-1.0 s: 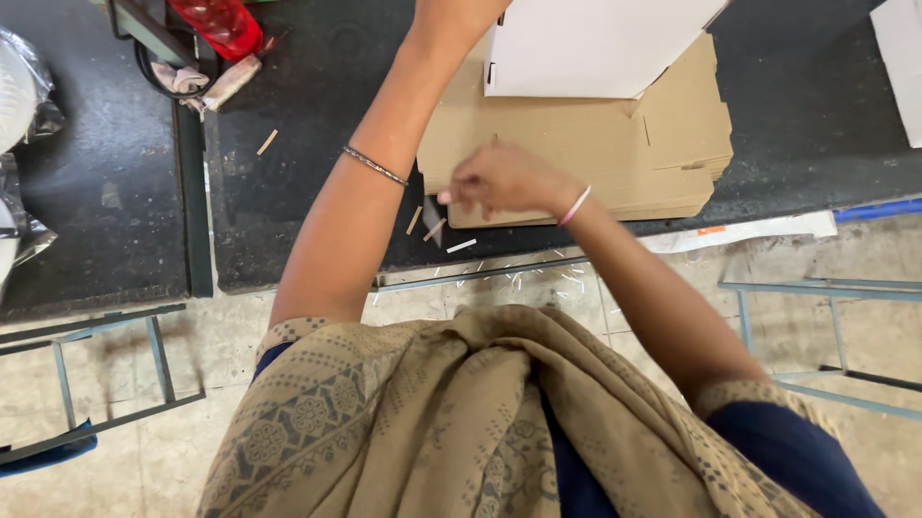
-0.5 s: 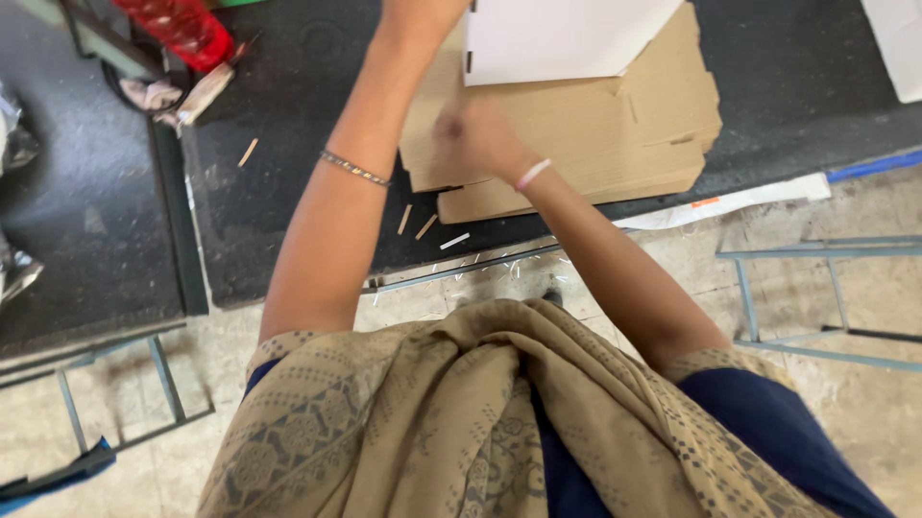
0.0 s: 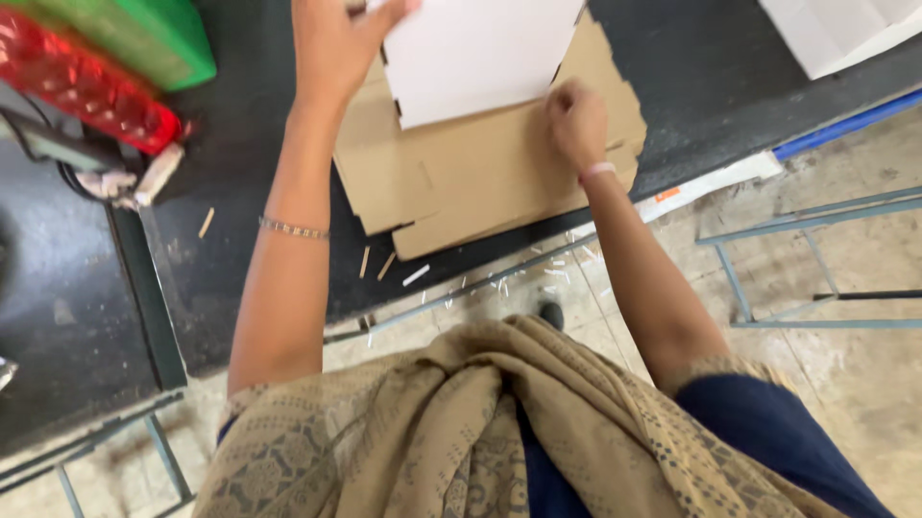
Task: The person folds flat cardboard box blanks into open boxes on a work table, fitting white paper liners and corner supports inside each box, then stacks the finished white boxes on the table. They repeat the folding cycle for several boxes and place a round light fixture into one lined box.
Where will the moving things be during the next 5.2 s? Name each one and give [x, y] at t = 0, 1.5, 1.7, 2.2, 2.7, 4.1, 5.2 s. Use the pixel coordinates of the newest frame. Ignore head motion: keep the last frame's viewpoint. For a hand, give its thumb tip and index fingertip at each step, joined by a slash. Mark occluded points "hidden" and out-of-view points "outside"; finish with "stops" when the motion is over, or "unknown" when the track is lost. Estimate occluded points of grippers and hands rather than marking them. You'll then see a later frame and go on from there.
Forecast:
folded white cardboard box: [478, 52] outside outside hidden hidden hidden hidden
brown and white cardboard box blank: [487, 141] [487, 141] [487, 141] [487, 141] [501, 118] [507, 123] [498, 115]
left hand: [404, 18]/outside outside outside [473, 166]/[424, 158] [402, 213]/[369, 210] [427, 220]/[411, 208] [422, 84]/[386, 65]
right hand: [545, 107]/[545, 110] [778, 267]/[758, 253] [763, 266]/[743, 250] [669, 165]/[671, 134] [623, 120]/[644, 94] [624, 140]/[623, 116] [537, 65]/[550, 28]

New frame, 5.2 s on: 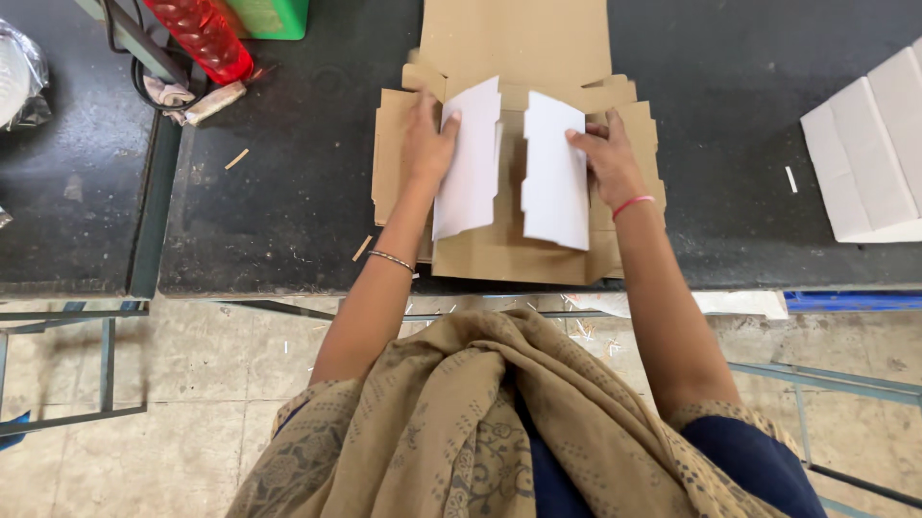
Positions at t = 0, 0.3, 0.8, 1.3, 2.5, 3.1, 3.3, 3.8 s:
brown and white cardboard box blank: [514, 158] [519, 165] [515, 169] [506, 178] [515, 169] [525, 176] [529, 178] [534, 180]
left hand: [459, 106]/[433, 78] [485, 123]/[486, 99] [412, 51]/[439, 66] [465, 307]/[456, 262] [421, 58]/[455, 70] [452, 117]/[449, 97] [467, 132]/[455, 112] [487, 141]/[453, 117]
right hand: [570, 128]/[595, 102] [545, 129]/[554, 104] [669, 67]/[612, 94] [559, 316]/[567, 291] [546, 259]/[537, 251] [521, 260]/[494, 242] [516, 266]/[484, 252] [500, 270]/[515, 270]

